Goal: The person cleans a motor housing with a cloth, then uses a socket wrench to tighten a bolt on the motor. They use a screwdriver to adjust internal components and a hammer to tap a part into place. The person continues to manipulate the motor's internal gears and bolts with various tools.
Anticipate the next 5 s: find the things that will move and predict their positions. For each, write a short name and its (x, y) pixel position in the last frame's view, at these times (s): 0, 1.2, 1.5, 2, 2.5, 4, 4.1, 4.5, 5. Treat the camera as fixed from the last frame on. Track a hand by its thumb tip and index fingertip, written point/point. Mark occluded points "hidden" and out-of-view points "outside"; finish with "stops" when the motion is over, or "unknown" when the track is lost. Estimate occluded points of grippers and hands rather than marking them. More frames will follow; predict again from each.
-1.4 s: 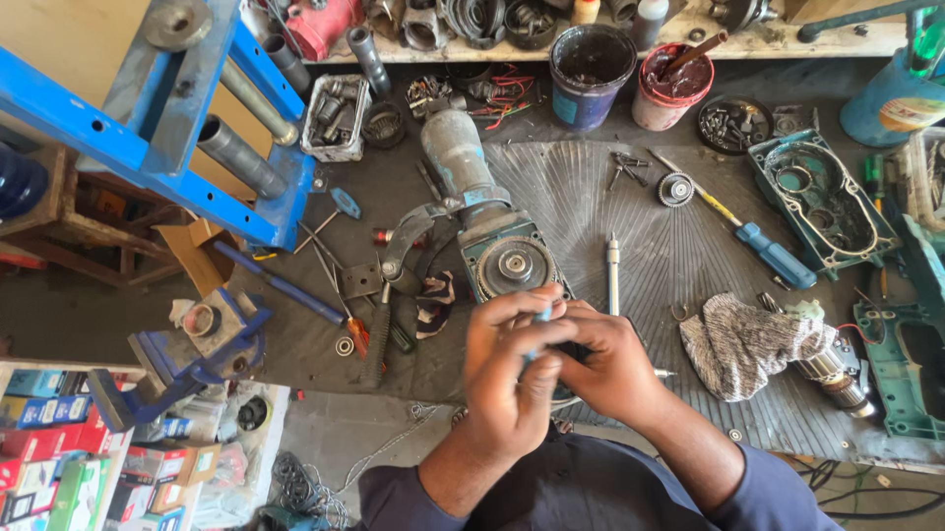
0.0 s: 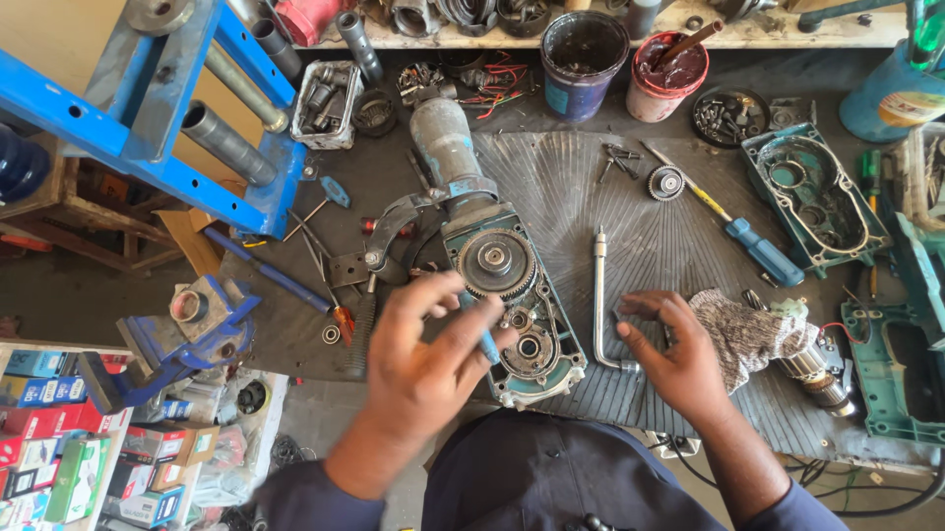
blue T-handle hex key: (480, 327) (725, 273) (729, 260) stops
stained white cloth rag: (746, 333) (746, 333) (746, 333) (686, 424) (653, 376) (516, 303) (506, 313) (481, 313) (459, 282)
left hand: (508, 330)/(499, 293) (706, 343)/(682, 219) (651, 366)/(661, 285) (680, 409)/(645, 387) (642, 387)/(633, 344) (497, 317)/(484, 315) (490, 326)/(477, 323) (463, 329)/(450, 329) (451, 311)/(438, 298)
right hand: (622, 332)/(627, 307) (694, 320)/(708, 295) (719, 370)/(718, 356) (862, 513)/(609, 422) (792, 372)/(641, 357) outside outside outside unknown

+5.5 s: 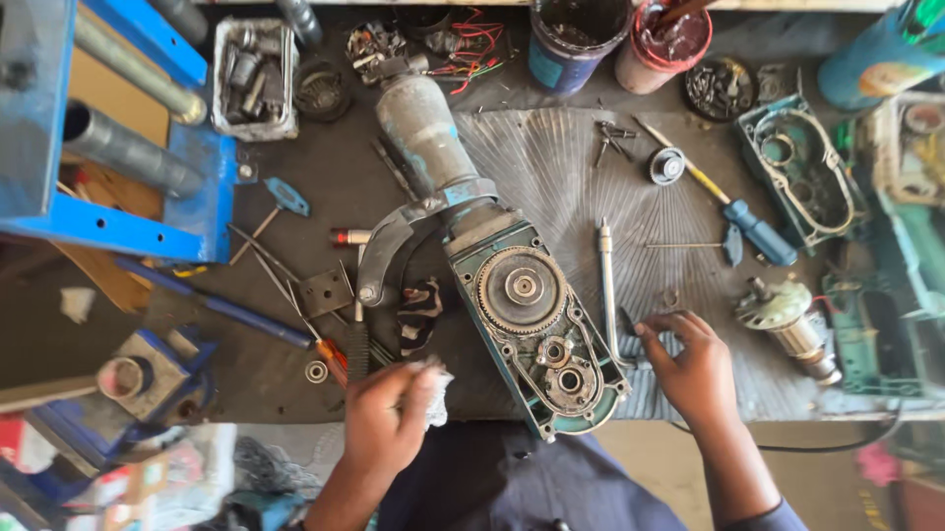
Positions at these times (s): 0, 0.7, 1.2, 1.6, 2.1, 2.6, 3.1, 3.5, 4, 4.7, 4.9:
stained white cloth rag: (430, 394) (462, 399) stops
L-shaped steel socket wrench: (608, 295) (691, 287) (534, 349) (453, 329) (440, 342) (440, 358) (535, 237) (712, 350) (682, 521) (537, 242) (670, 300)
left hand: (436, 371)/(431, 384) (461, 360)/(465, 329) (502, 312)/(546, 297) (409, 301)/(434, 301) (388, 316)/(414, 313) (403, 335)/(411, 295) (539, 273)/(543, 236) (632, 357)/(618, 326) (621, 412)/(631, 414) (526, 259)/(543, 237) (614, 316)/(595, 296)
right hand: (638, 333)/(650, 322) (727, 319)/(724, 328) (628, 393)/(632, 362) (539, 376)/(534, 333) (531, 366)/(518, 325) (521, 387)/(519, 348) (608, 326)/(603, 316) (681, 281)/(674, 271) (576, 385)/(584, 311) (531, 406)/(580, 299) (530, 403)/(571, 307)

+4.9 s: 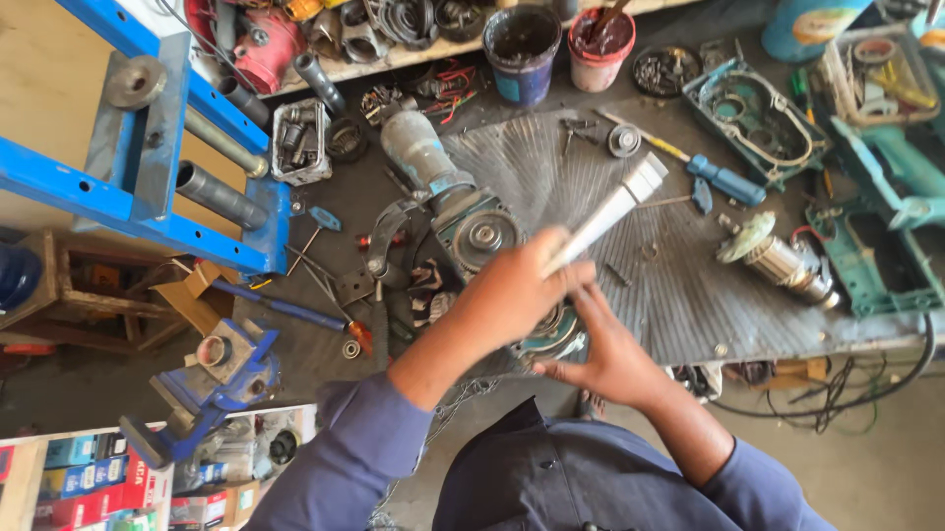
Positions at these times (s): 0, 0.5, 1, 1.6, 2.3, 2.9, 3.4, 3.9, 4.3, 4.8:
L-shaped steel socket wrench: (598, 224) (610, 399) (425, 349) (455, 227) (495, 239) (497, 240) (538, 203) (610, 180) (623, 203) (638, 229)
left hand: (582, 265)/(569, 255) (559, 337)/(547, 335) (465, 305)/(471, 280) (492, 264)/(492, 251) (519, 294)/(510, 283) (518, 322)/(496, 294) (524, 315)/(497, 296) (516, 321)/(495, 302) (515, 320)/(511, 306) (530, 318)/(511, 310)
right hand: (538, 371)/(565, 281) (586, 382)/(588, 281) (571, 344)/(570, 284) (531, 361)/(523, 317) (508, 213)/(477, 193) (523, 249)/(486, 251) (524, 322)/(496, 300) (502, 291)/(520, 267) (656, 221)/(677, 209) (659, 224)/(669, 221)

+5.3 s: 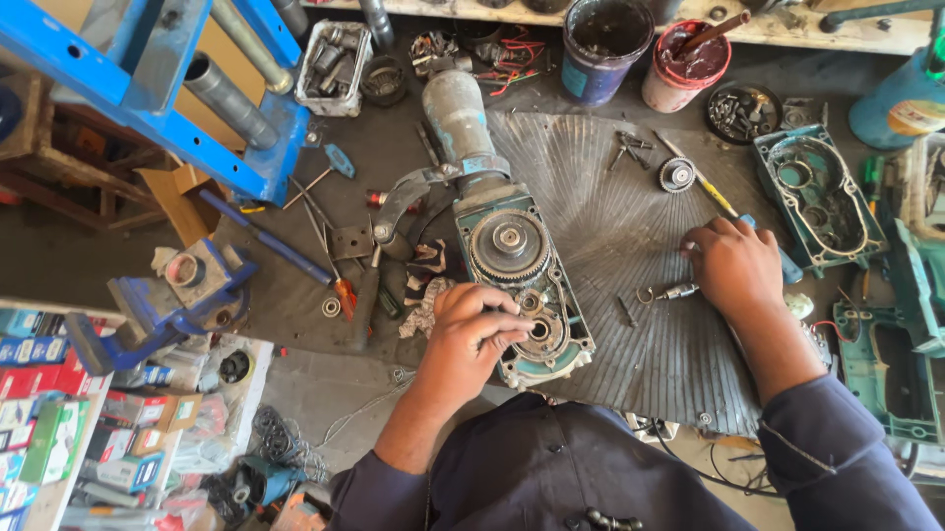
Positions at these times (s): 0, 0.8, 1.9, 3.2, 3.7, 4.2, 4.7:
blue T-handle hex key: (690, 246) (647, 381) (463, 298) (557, 348) (574, 365) (606, 375) (569, 379)
left hand: (525, 337)/(527, 325) (545, 349)/(540, 336) (525, 313)/(528, 245) (510, 293)/(504, 269) (520, 284)/(500, 277) (520, 275)/(540, 275) (518, 303)/(518, 269)
right hand: (683, 251)/(686, 247) (693, 369)/(677, 349) (551, 321)/(541, 283) (533, 353)/(535, 295) stops

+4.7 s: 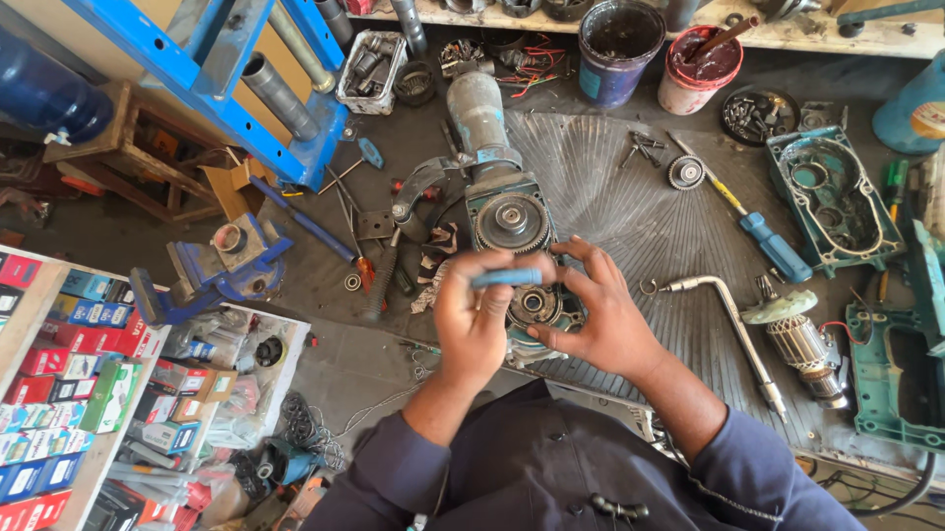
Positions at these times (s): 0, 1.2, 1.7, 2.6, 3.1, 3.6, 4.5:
blue T-handle hex key: (508, 277) hidden (506, 265) (538, 270) (557, 274) (585, 274) (578, 304)
left hand: (513, 273)/(516, 243) (510, 306)/(521, 291) (526, 283)/(551, 234) (552, 318)/(555, 301) (557, 307)/(582, 299) (556, 310)/(587, 302) (559, 311)/(581, 315)
right hand: (535, 335)/(543, 276) (533, 336)/(543, 277) (533, 338)/(543, 279) (578, 302)/(565, 272) (575, 307)/(601, 304) (585, 311)/(624, 319) (617, 305)/(589, 264)

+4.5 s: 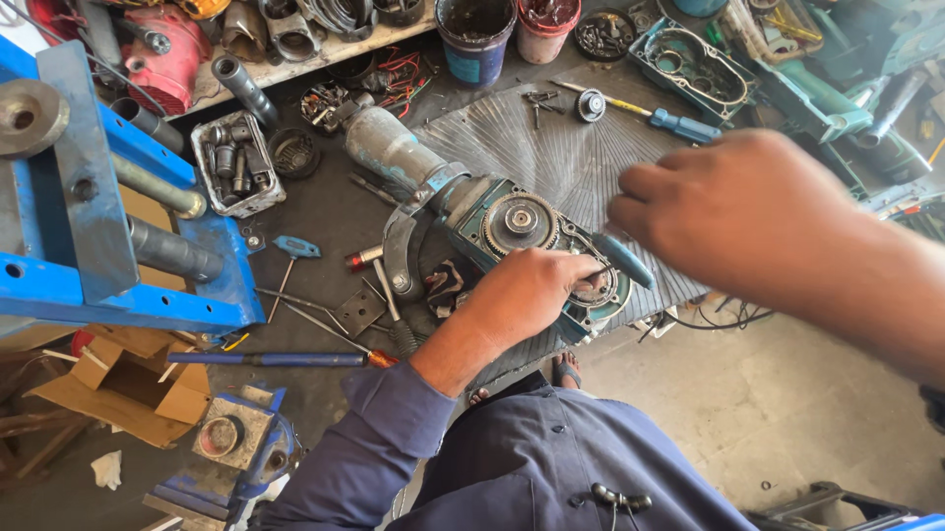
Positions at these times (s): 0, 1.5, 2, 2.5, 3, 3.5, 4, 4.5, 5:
blue T-handle hex key: (622, 261) (610, 240) (605, 263) (624, 254) (622, 261) (616, 262) (629, 265) (602, 260) (632, 265)
right hand: (659, 241)/(605, 224) (653, 269)/(658, 257) (666, 270)/(656, 261) (666, 253)/(627, 227) (684, 252)/(646, 237) (676, 255)/(600, 231) (626, 255)/(668, 244) (624, 285)/(651, 260) (676, 239)/(613, 205)

